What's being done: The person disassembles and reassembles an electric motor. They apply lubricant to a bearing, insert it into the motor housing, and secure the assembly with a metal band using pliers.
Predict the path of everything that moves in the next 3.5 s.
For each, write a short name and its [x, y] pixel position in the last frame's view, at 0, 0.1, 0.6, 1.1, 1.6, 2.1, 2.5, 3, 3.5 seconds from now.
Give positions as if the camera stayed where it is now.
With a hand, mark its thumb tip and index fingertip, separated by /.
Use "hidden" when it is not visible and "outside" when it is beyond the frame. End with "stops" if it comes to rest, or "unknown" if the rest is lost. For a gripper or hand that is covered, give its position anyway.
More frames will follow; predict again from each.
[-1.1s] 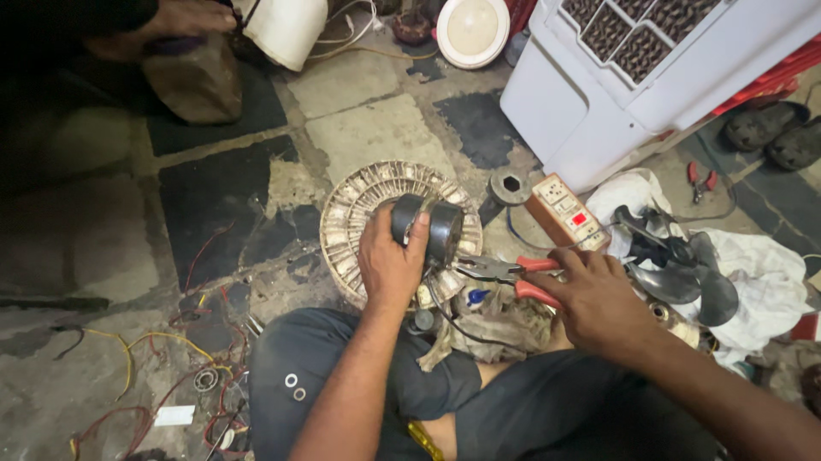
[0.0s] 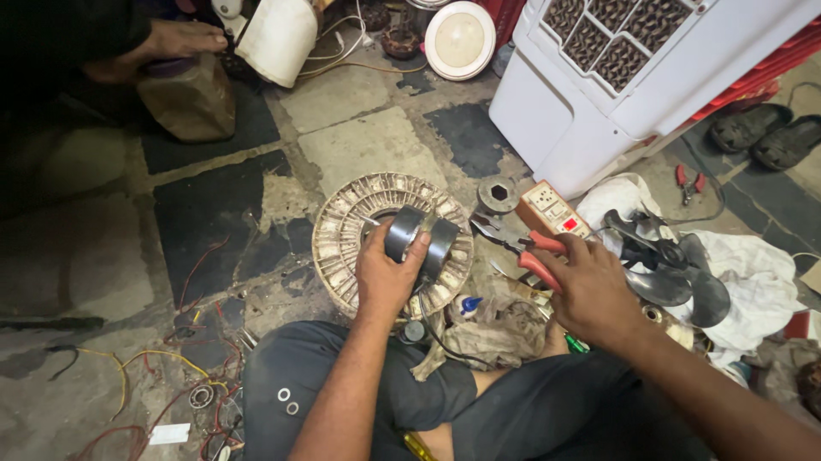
large red-handled pliers: [526, 248] [523, 249] [511, 259] [513, 258] [512, 255] [515, 263] [527, 289] [495, 298] [497, 305]
left hand: [426, 236]/[398, 221] [424, 235]/[400, 221] [422, 234]/[399, 221] [425, 236]/[401, 221] [421, 236]/[402, 222] [373, 215]/[379, 204] [378, 208]/[374, 221] [372, 214]/[376, 212] [365, 199]/[373, 215]
right hand: [556, 299]/[529, 251] [557, 296]/[531, 250] [549, 298]/[514, 256] [549, 296]/[517, 257] [548, 288]/[530, 261] [547, 302]/[528, 272] [506, 327]/[513, 300] [454, 321]/[465, 295] [467, 327]/[474, 318]

